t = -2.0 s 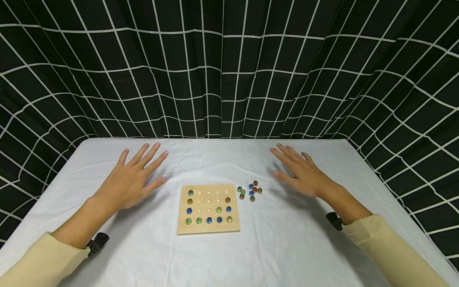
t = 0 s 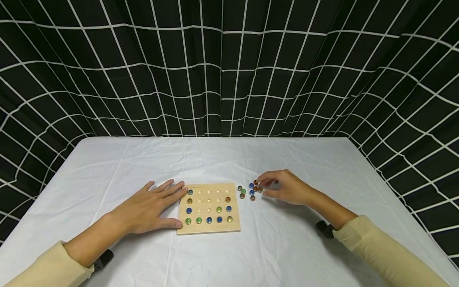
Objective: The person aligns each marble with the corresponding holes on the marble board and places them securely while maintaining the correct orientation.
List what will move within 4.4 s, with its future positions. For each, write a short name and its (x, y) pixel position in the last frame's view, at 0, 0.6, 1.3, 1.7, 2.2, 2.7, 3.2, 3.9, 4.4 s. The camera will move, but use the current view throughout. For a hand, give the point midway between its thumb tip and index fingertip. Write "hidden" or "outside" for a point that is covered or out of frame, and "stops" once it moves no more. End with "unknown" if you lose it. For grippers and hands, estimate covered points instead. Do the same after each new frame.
amber glass marble: (260, 190) (260, 189) (259, 188) (250, 185) (233, 187) (227, 189) stops
right hand: (264, 190) (262, 189) (260, 187) (253, 184) (237, 188) (231, 190) (231, 188) (256, 177) (257, 180)

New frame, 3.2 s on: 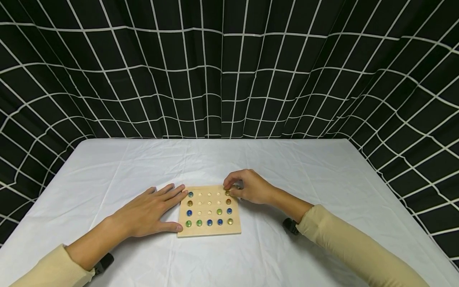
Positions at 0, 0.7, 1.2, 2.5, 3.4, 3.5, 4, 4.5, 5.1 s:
red glass marble: (256, 184) (256, 184) (256, 184) (233, 179) (218, 201) stops
right hand: (232, 190) (256, 179) (258, 182) (235, 182) (219, 200) (219, 201) (233, 180) (250, 180) (254, 184)

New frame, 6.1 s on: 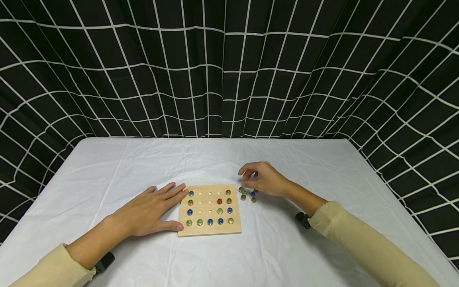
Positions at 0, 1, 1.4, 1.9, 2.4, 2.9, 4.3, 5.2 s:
light blue glass marble: (244, 180) (219, 190) stops
orange-brown glass marble: (256, 190) (256, 190) (256, 190) (256, 190) (256, 190) (256, 189) (212, 207) (210, 211)
right hand: (245, 180) (220, 188) (220, 190) (241, 180) (259, 187) (258, 189) (215, 207) (226, 188)

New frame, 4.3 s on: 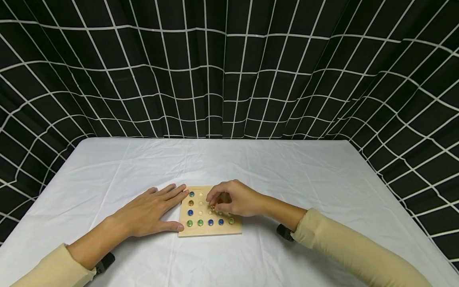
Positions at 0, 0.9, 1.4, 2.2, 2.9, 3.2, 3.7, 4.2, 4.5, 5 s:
blue glass marble: hidden hidden hidden (253, 194) (239, 186) (225, 189) (211, 198) (210, 202) stops
right hand: (215, 207) (227, 189) (248, 189) (255, 194) (243, 186) (227, 189) (213, 200) (215, 196) (229, 186) (241, 186)

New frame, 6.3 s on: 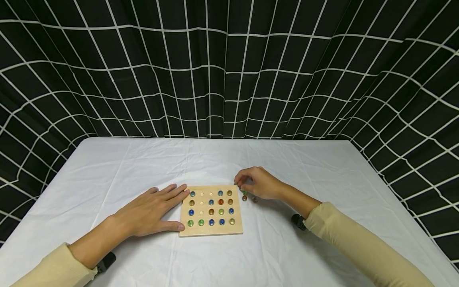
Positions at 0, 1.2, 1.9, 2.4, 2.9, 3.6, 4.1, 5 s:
olive-brown glass marble: (242, 189) (225, 181) (211, 192) stops
green glass marble: (245, 194) (245, 194) (245, 194) (245, 194) (245, 194) (245, 194) (241, 189) (214, 195)
right hand: (242, 187) (225, 182) (210, 191) (220, 183) (243, 184) (246, 191) (244, 187) (215, 194)

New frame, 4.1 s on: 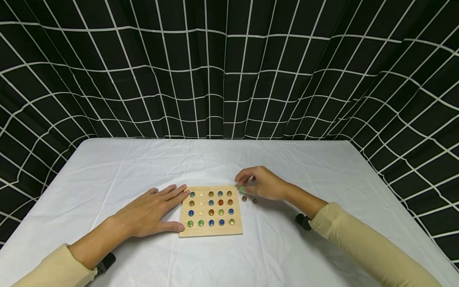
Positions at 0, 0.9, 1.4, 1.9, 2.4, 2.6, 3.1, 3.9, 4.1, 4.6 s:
green glass marble: (241, 189) (213, 195) (203, 210) stops
right hand: (243, 187) (214, 194) (203, 208) (203, 208) (228, 186) (238, 187) (247, 198) (246, 197) (245, 198) (243, 194)

